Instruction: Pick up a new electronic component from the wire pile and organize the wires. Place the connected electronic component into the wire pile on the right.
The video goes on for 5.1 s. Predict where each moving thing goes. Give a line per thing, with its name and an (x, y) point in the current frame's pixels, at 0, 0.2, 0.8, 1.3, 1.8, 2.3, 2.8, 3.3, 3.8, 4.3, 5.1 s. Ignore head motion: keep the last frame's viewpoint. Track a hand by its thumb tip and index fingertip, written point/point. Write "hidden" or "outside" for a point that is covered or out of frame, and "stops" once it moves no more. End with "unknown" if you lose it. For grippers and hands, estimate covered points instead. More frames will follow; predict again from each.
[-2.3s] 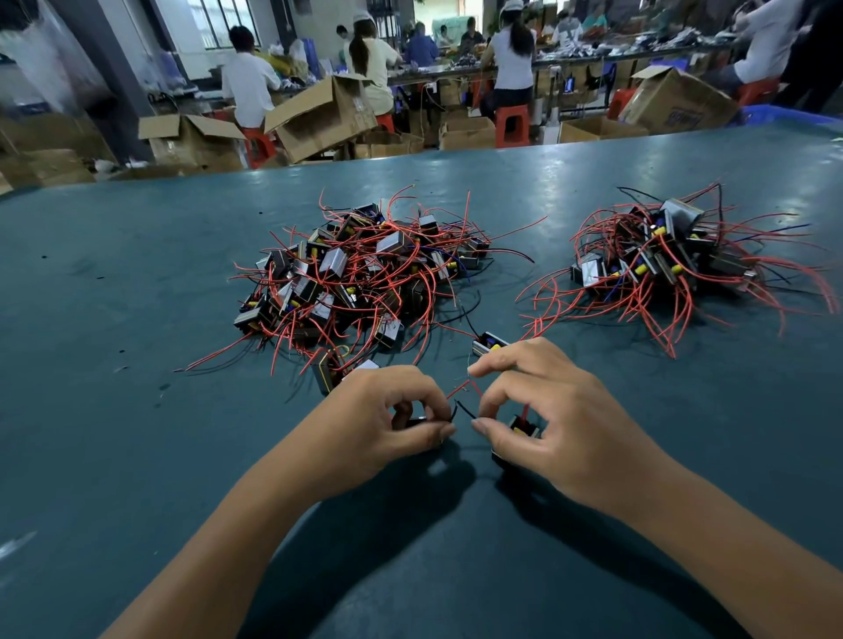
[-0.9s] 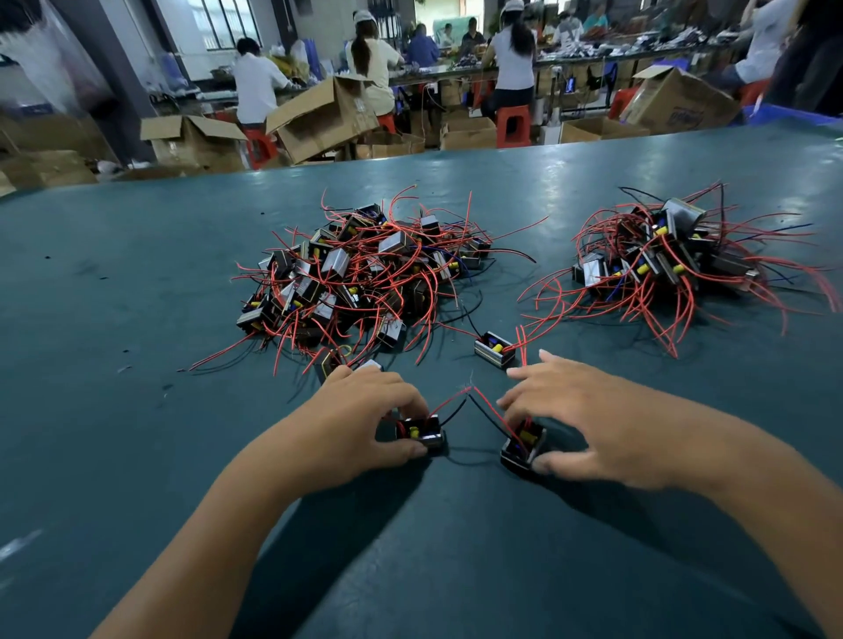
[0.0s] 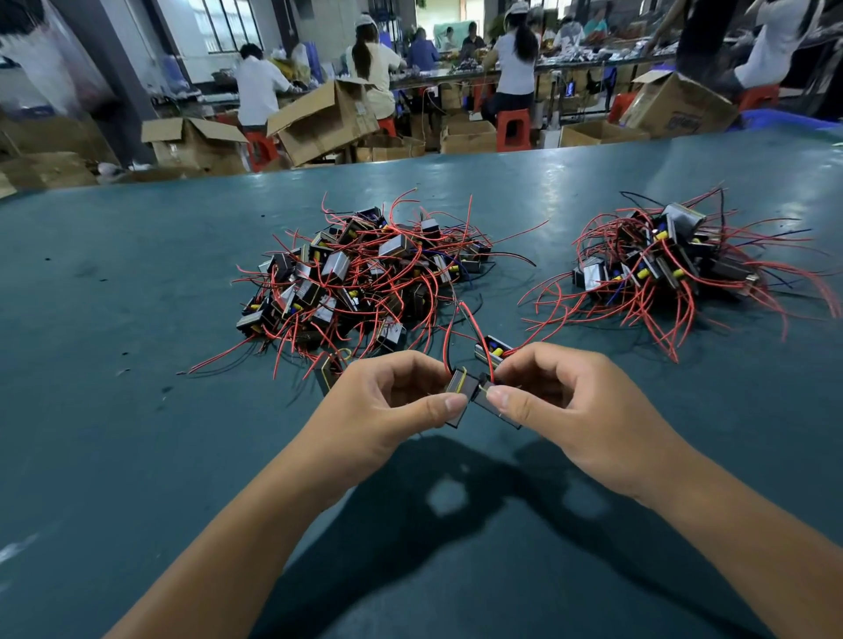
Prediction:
small metal-cased wired module: (458, 394) (460, 394) (469, 380) (477, 382) (597, 285) (618, 257) (638, 232) (657, 207) stops
small metal-cased wired module: (498, 402) (498, 401) (495, 383) (501, 379) (625, 277) (648, 246) (666, 221) (681, 202) stops
small metal-cased wired module: (364, 375) (364, 375) (364, 375) (364, 375) (364, 375) (364, 375) (364, 375) (362, 376) (383, 362) (469, 426) (504, 409)
small metal-cased wired module: (331, 374) (331, 374) (331, 374) (331, 374) (331, 374) (331, 374) (331, 374) (345, 374) (360, 374) (429, 432) (417, 396)
left hand: (459, 402)/(453, 390) (470, 406)/(455, 391) (480, 399)/(466, 386) (493, 408)/(463, 391) (484, 389)/(465, 381) (457, 385)/(455, 392) (456, 395)/(452, 403) (377, 381)/(355, 360) (397, 375)/(386, 347) (464, 443)/(461, 411) (417, 410)/(431, 360)
right hand: (492, 393)/(493, 386) (492, 393)/(492, 388) (492, 370)/(488, 365) (476, 396)/(478, 391) (590, 279)/(605, 299) (653, 204)/(681, 204) (604, 195)/(634, 178) (484, 337)/(487, 324) (504, 393)/(498, 362) (464, 425)/(478, 411) (510, 422)/(505, 393)

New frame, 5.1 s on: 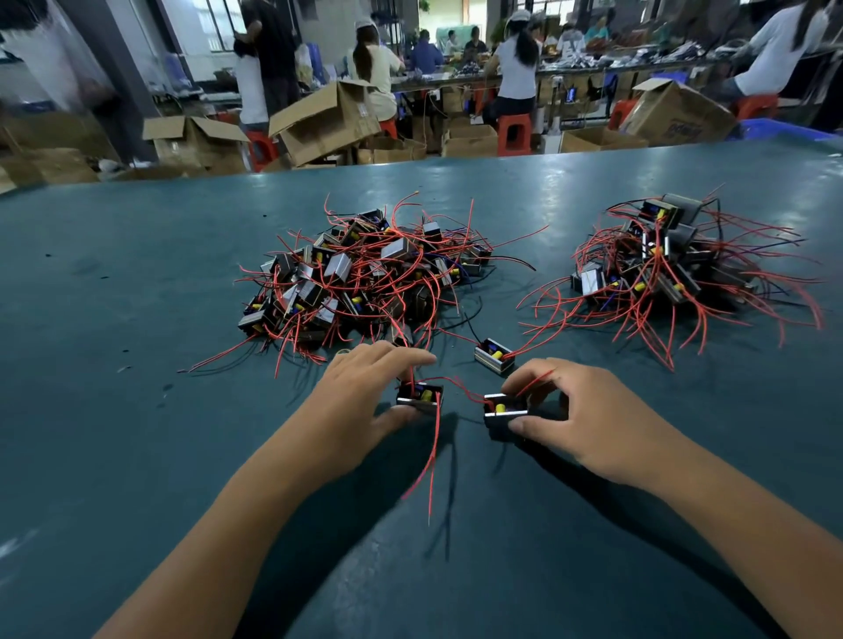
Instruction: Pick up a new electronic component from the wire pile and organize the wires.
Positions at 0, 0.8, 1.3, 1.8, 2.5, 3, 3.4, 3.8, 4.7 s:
small metal-cased wired module: (504, 411) (499, 404) (479, 438) (467, 430) (484, 421) (498, 440) stops
small metal-cased wired module: (419, 397) (339, 404) (354, 407) (354, 407) (354, 407) (354, 407) (354, 407) (354, 407) (359, 376)
left hand: (417, 411)/(432, 362) (328, 339)/(355, 323) (478, 443)/(479, 448) (478, 428)/(478, 432) (494, 423)/(470, 408) (455, 434)/(453, 426) (451, 437)/(454, 421) (462, 430)/(459, 411) (356, 372)/(375, 359)
right hand: (509, 424)/(505, 396) (504, 420)/(498, 383) (486, 451)/(464, 403) (511, 386)/(497, 381) (484, 441)/(482, 404) (501, 444)/(486, 414) (501, 441)/(494, 410) (464, 419)/(420, 378) (470, 437)/(463, 379)

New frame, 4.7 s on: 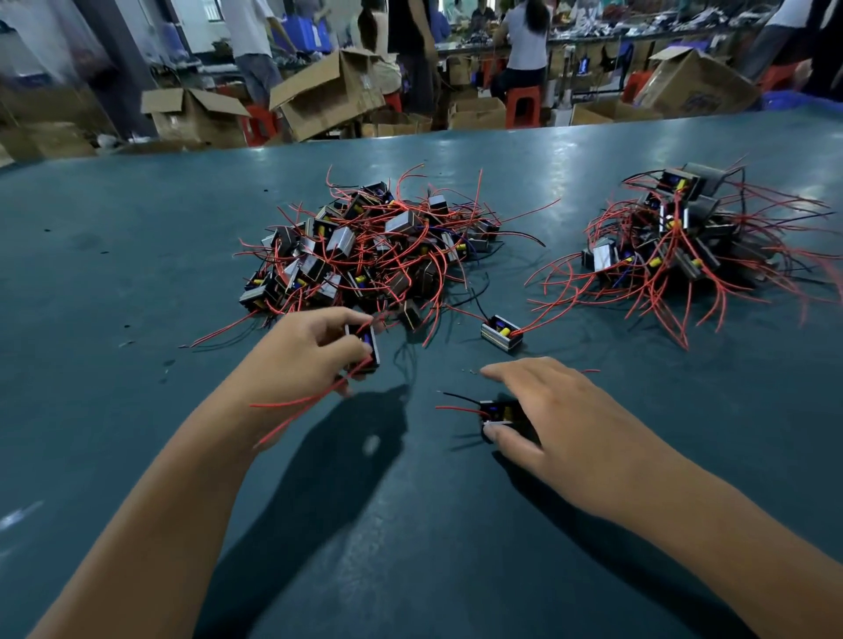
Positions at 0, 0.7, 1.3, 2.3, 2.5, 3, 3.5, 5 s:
small metal-cased wired module: (362, 349) (338, 366) (305, 348) (370, 403) (370, 403) (370, 403) (369, 408) (364, 422)
small metal-cased wired module: (411, 315) (414, 350) (426, 346) hidden hidden hidden hidden (420, 343)
left hand: (359, 347)/(379, 334) (352, 356)/(371, 365) (318, 341)/(336, 346) (371, 325)/(389, 309) (390, 331)/(405, 315) (390, 338)/(392, 335) (302, 296)/(320, 287) (386, 372)/(379, 385)
right hand: (477, 413)/(470, 354) (483, 334)/(467, 322) (416, 349)/(415, 339) (416, 334)/(414, 346) (413, 338)/(411, 348) (428, 341)/(424, 358) (421, 320)/(426, 331) (416, 397)/(430, 392)

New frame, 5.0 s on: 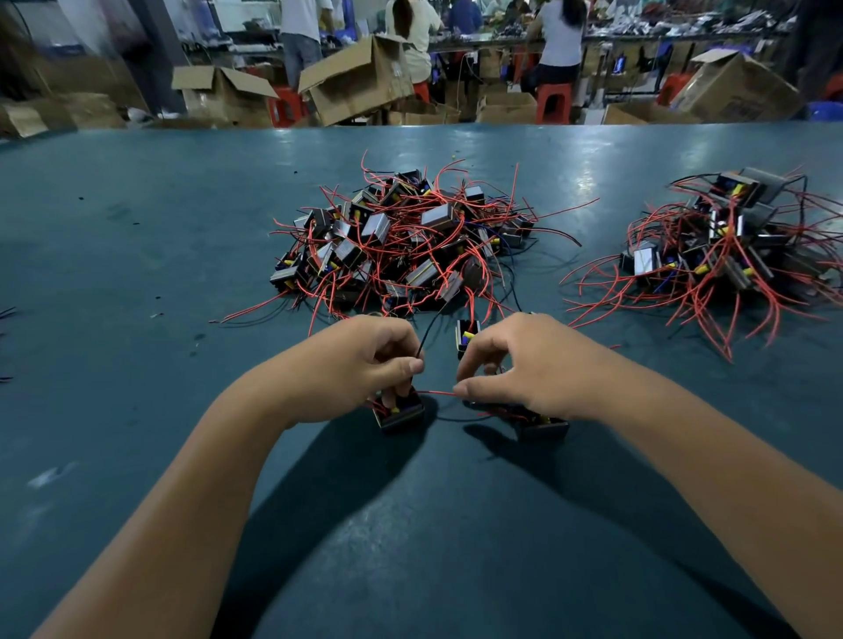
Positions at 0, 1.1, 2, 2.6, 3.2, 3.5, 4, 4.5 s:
small metal-cased wired module: (540, 424) (540, 424) (540, 424) (540, 424) (540, 424) (540, 424) (540, 424) (536, 453)
left hand: (420, 360)/(413, 373) (422, 389)/(430, 388) (435, 383)/(446, 375) (466, 383)/(453, 399) (427, 355)/(425, 368) (427, 369)/(437, 357) (489, 363)/(482, 375) (491, 366)/(490, 377)
right hand: (451, 387)/(463, 383) (482, 401)/(463, 371) (491, 362)/(481, 352) (493, 363)/(502, 366) (515, 371)/(527, 383) (502, 360)/(519, 372) (517, 418)/(513, 389) (483, 454)/(483, 449)

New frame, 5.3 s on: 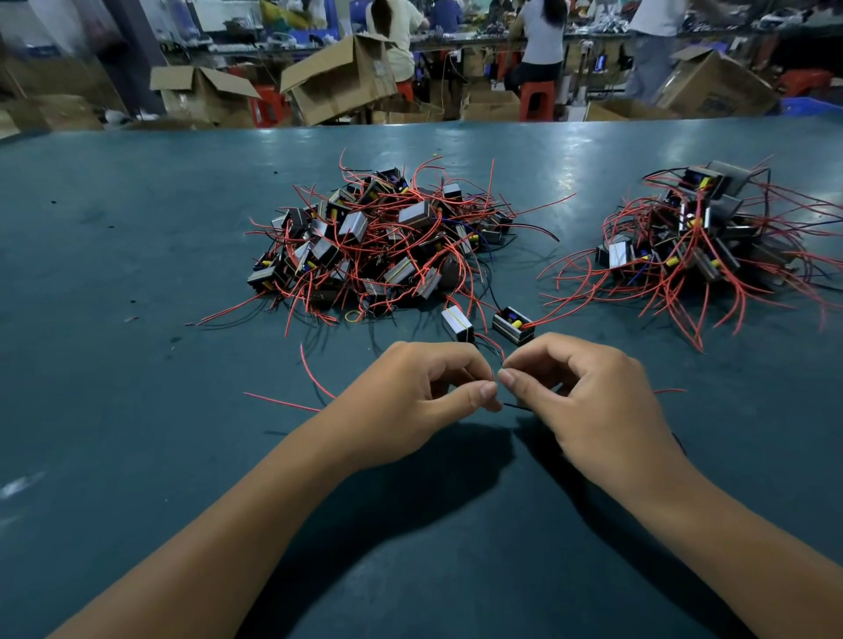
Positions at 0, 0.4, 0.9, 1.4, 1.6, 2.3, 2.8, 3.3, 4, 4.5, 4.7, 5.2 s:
left hand: (489, 386)/(490, 399) (492, 390)/(488, 400) (488, 382)/(488, 391) (486, 375)/(472, 368) (487, 376)/(473, 370) (492, 383)/(489, 361) (492, 361)/(491, 368) (490, 360)/(480, 370) (480, 374)/(484, 362) (487, 370)/(483, 370) (494, 367)/(481, 376) (492, 365)/(484, 393)
right hand: (502, 374)/(508, 379) (500, 393)/(509, 384) (508, 379)/(505, 383) (501, 372)/(498, 372) (500, 370)/(496, 371) (493, 374)/(497, 379) (496, 369)/(500, 376) (495, 375)/(495, 384) (495, 384)/(498, 387) (495, 394)/(496, 395) (495, 391)/(496, 392) (500, 385)/(503, 386)

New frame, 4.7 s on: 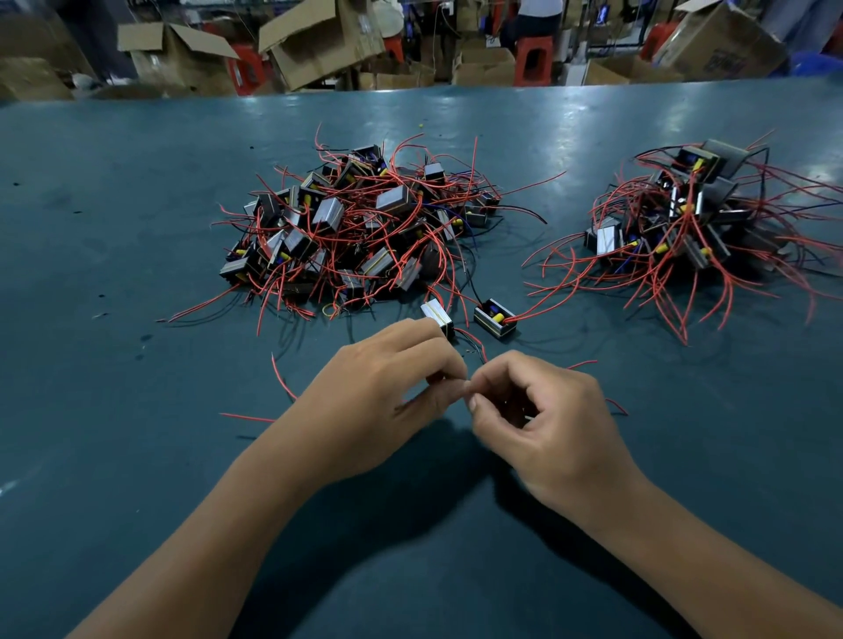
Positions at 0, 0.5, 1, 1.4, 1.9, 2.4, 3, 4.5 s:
left hand: (468, 378)/(457, 384) (468, 372)/(458, 404) (455, 381)/(462, 368) (464, 381)/(464, 382) (467, 379)/(461, 383) (467, 376)/(452, 399) (440, 381)/(431, 390) (460, 371)/(454, 383)
right hand: (471, 400)/(471, 402) (476, 393)/(479, 394) (479, 393)/(479, 396) (474, 401)/(474, 401) (476, 402)/(474, 401) (478, 395)/(478, 397) (472, 398)/(477, 405) (489, 369)/(490, 379)

